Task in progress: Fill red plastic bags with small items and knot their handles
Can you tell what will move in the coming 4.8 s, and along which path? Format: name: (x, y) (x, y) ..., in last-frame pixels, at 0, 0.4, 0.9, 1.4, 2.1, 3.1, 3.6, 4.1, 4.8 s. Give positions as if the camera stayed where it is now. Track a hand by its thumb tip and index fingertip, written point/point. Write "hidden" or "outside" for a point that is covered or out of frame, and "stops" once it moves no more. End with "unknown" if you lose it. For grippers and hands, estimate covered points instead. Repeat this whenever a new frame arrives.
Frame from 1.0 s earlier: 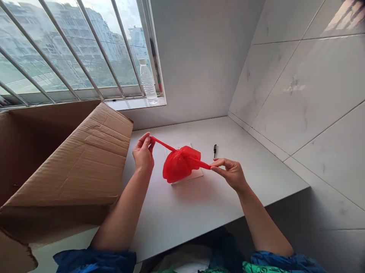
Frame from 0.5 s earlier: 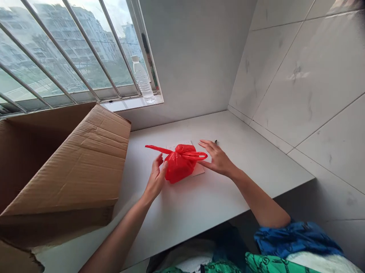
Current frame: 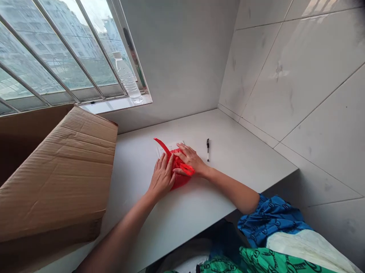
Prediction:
knotted red plastic bag: (180, 169) (178, 171) (180, 172) (179, 174) (229, 176) (229, 179) (215, 181) (185, 187) outside
left hand: (174, 171)/(173, 156) (174, 172)/(174, 157) (174, 173)/(173, 158) (176, 174)/(174, 159) (138, 225)/(138, 210) (135, 230)/(139, 209) (126, 247)/(131, 220) unknown
right hand: (174, 173)/(173, 155) (174, 171)/(173, 155) (174, 172)/(173, 157) (174, 172)/(173, 162) (233, 171)/(234, 168) (233, 171)/(233, 162) unknown

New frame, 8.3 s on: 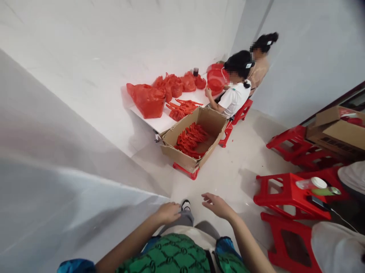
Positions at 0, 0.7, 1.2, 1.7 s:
bunch of red plastic bags: (187, 149) (187, 149) (187, 147) (192, 143)
right hand: (204, 205)/(201, 198) (194, 125)/(194, 126) unknown

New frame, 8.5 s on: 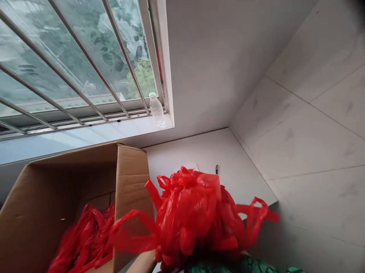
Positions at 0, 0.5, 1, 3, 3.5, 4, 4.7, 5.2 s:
red plastic bag with loose handles: hidden hidden hidden (195, 158) (195, 158) (195, 158) (202, 169) (189, 180)

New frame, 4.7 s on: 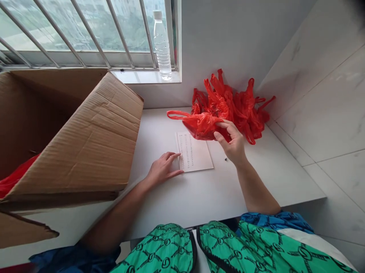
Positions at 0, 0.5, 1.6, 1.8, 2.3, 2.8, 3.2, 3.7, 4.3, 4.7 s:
red plastic bag with loose handles: (203, 126) (187, 153) (189, 149) (188, 149) (184, 154) (187, 153) (188, 152) (192, 156) (181, 149) (184, 146)
left hand: (182, 170)/(181, 155) (172, 158)/(171, 160) (191, 158)/(190, 151) (186, 154)/(187, 152) unknown
right hand: (216, 133)/(215, 124) (206, 140)/(207, 145) (195, 156)/(196, 154) (196, 155)/(196, 154) (193, 148)/(192, 140) (197, 147)/(196, 140) (200, 143)/(197, 138) (196, 149)/(191, 141) (206, 139)/(203, 136) (206, 138)/(205, 139)

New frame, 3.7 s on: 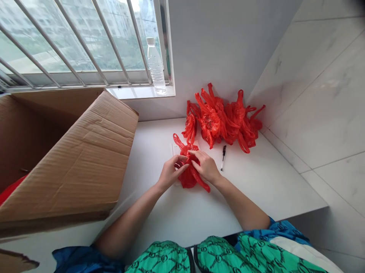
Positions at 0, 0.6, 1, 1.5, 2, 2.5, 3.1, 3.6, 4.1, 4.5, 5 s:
red plastic bag with loose handles: (189, 168) (177, 162) (180, 158) (185, 155) (178, 168) (192, 162) (185, 163) stops
small dark red snack packet: hidden hidden hidden hidden hidden hidden (190, 160) (188, 161) (183, 158) stops
left hand: (187, 164)/(187, 160) (167, 153)/(170, 147) (160, 148)/(164, 145) (164, 149)/(166, 147) (169, 159)/(168, 167) (190, 172)/(190, 173) (178, 178)/(177, 157) (184, 162)/(184, 157) (177, 160)/(176, 166) (174, 159)/(177, 165) (179, 160)/(176, 169)
right hand: (193, 160)/(188, 152) (202, 150)/(199, 147) (202, 149)/(201, 149) (211, 143)/(209, 147) (190, 162)/(188, 165) (192, 174)/(190, 167) (199, 164)/(194, 159) (192, 156)/(189, 158) (191, 155)/(190, 163) stops

